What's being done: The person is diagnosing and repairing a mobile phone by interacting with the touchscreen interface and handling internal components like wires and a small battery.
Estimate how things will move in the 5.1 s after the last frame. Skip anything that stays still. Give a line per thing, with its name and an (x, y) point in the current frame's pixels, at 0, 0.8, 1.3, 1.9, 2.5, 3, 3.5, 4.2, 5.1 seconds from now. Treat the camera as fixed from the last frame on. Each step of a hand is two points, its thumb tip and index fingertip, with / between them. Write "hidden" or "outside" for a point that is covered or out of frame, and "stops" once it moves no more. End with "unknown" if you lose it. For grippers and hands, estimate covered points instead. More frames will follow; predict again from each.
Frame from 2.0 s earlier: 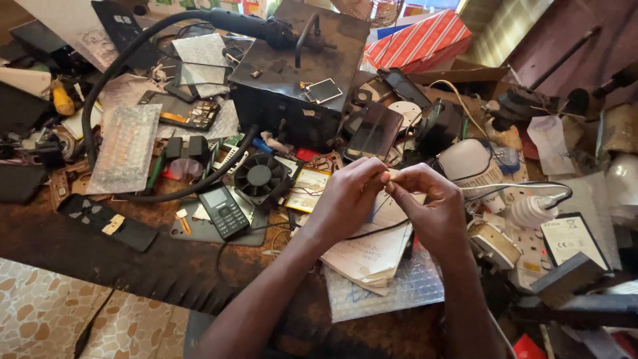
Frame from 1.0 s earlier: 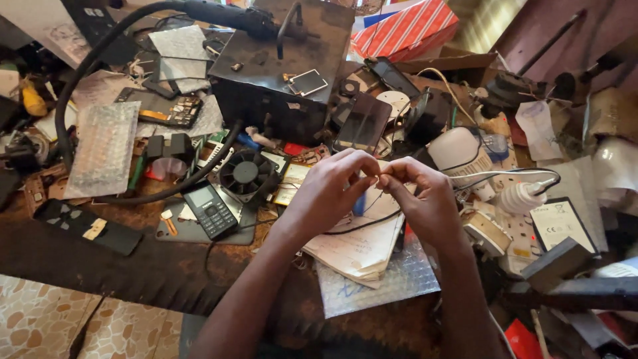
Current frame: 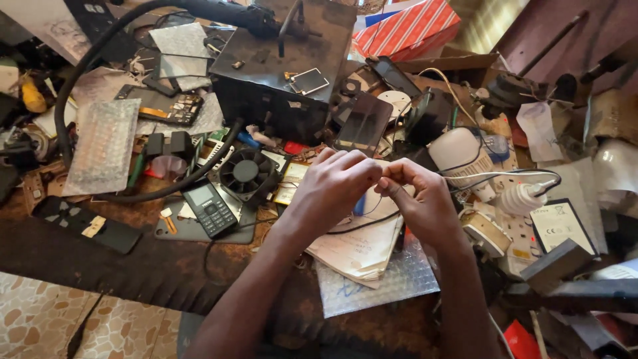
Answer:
black touchscreen smartphone: (365, 123) (365, 123) (365, 123) (365, 123) (365, 123) (365, 123) (365, 123) (377, 113) (378, 125)
thin black wire: (377, 199) (377, 199) (378, 199) (394, 173) (403, 177) (398, 177) (391, 178) (411, 182) (412, 184)
left hand: (377, 175)/(372, 179) (367, 179)/(362, 184) (372, 179)/(370, 179) (376, 186)/(362, 197) (345, 150)/(340, 147) (333, 143)/(333, 150) (352, 156)/(343, 163) (382, 131)/(372, 103) (387, 156)/(369, 103)
right hand: (377, 182)/(375, 182) (371, 187)/(373, 186) (374, 184)/(375, 186) (410, 172)/(404, 161) (441, 153)/(434, 155) (420, 159)/(414, 159) (408, 164)/(403, 163) (446, 152)/(442, 149) (437, 157)/(432, 154)

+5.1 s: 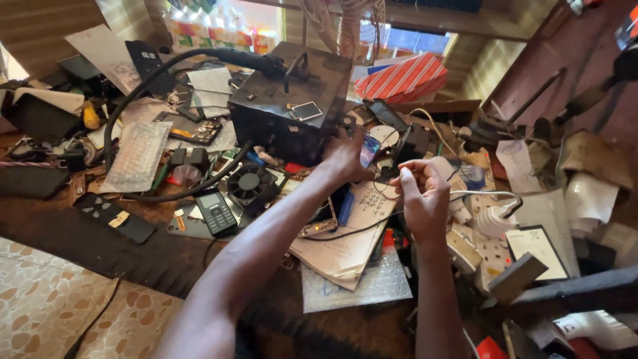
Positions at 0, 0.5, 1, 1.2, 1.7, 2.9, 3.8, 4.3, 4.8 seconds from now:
black touchscreen smartphone: (367, 151) (367, 143) (363, 164) (358, 163) (359, 164) (359, 169) (359, 170) (348, 172) (347, 172)
left hand: (374, 177)/(359, 131) (382, 175)/(352, 106) (339, 142)/(356, 150) (337, 142)/(348, 151) (338, 145)/(355, 143) (333, 144)/(365, 149) (334, 146)/(362, 160) (324, 133)/(342, 162) (321, 133)/(335, 148)
right hand: (404, 170)/(400, 168) (397, 167)/(379, 156) (383, 169)/(366, 166) (382, 172)/(369, 172) (381, 167)/(362, 161) (374, 178)/(372, 164) (382, 178)/(366, 173) (375, 175)/(358, 174) (375, 175)/(355, 174)

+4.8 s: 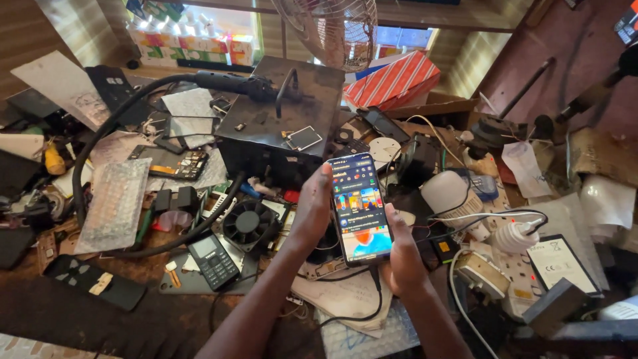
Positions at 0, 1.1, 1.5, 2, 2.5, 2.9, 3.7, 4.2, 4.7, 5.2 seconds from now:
black touchscreen smartphone: (360, 207) (351, 213) (356, 210) (358, 210) (359, 210) (362, 207) (383, 198) stops
left hand: (328, 170)/(344, 181) (351, 179)/(348, 174) (330, 172)/(344, 163) (340, 179)/(353, 165) (340, 180)/(354, 169) (343, 174)/(356, 160) (364, 204)/(381, 179) (360, 199)/(376, 160) stops
right hand: (391, 208)/(365, 204) (379, 210)/(355, 204) (379, 210)/(361, 196) (381, 211)/(364, 194) (384, 206)/(363, 194) (392, 205)/(370, 199) (419, 201)/(389, 192) (421, 201)/(392, 183) stops

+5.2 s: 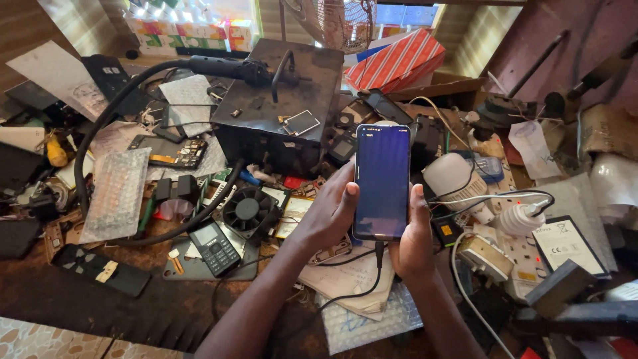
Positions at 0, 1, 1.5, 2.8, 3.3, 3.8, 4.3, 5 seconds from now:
left hand: (355, 182)/(372, 143) (355, 183)/(371, 142) (360, 182)/(370, 150) (362, 182)/(372, 150) (362, 182)/(371, 152) stops

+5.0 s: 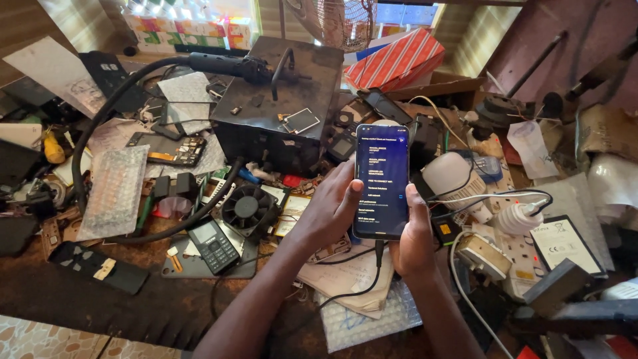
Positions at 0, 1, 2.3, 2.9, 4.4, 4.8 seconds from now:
left hand: (361, 179)/(373, 153) (362, 179)/(370, 151) (365, 181)/(369, 149) (361, 174)/(369, 136) (347, 183)/(379, 163) (356, 181)/(378, 170)

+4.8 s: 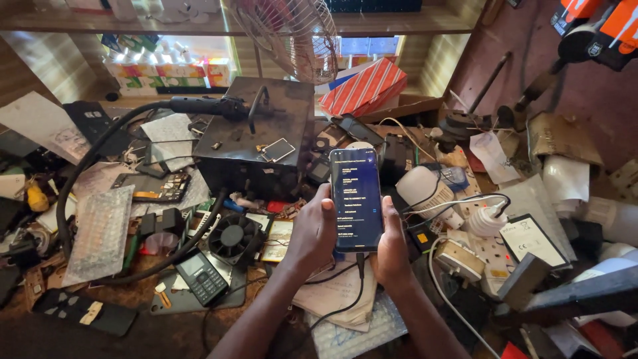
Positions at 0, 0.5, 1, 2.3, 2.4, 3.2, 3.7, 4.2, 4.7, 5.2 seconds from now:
left hand: (325, 198)/(349, 187) (323, 199)/(346, 193) (323, 197)/(346, 193) (323, 202)/(324, 156) (329, 201)/(337, 161) (318, 200)/(326, 158) (319, 200)/(326, 157) (330, 197)/(351, 177) stops
right hand: (392, 198)/(367, 193) (390, 196)/(365, 190) (391, 197)/(364, 191) (391, 196)/(363, 189) (392, 197)/(362, 190) (394, 200)/(368, 194) (395, 204)/(370, 196) (379, 206)/(374, 193) (377, 199)/(359, 194) (375, 201)/(366, 183)

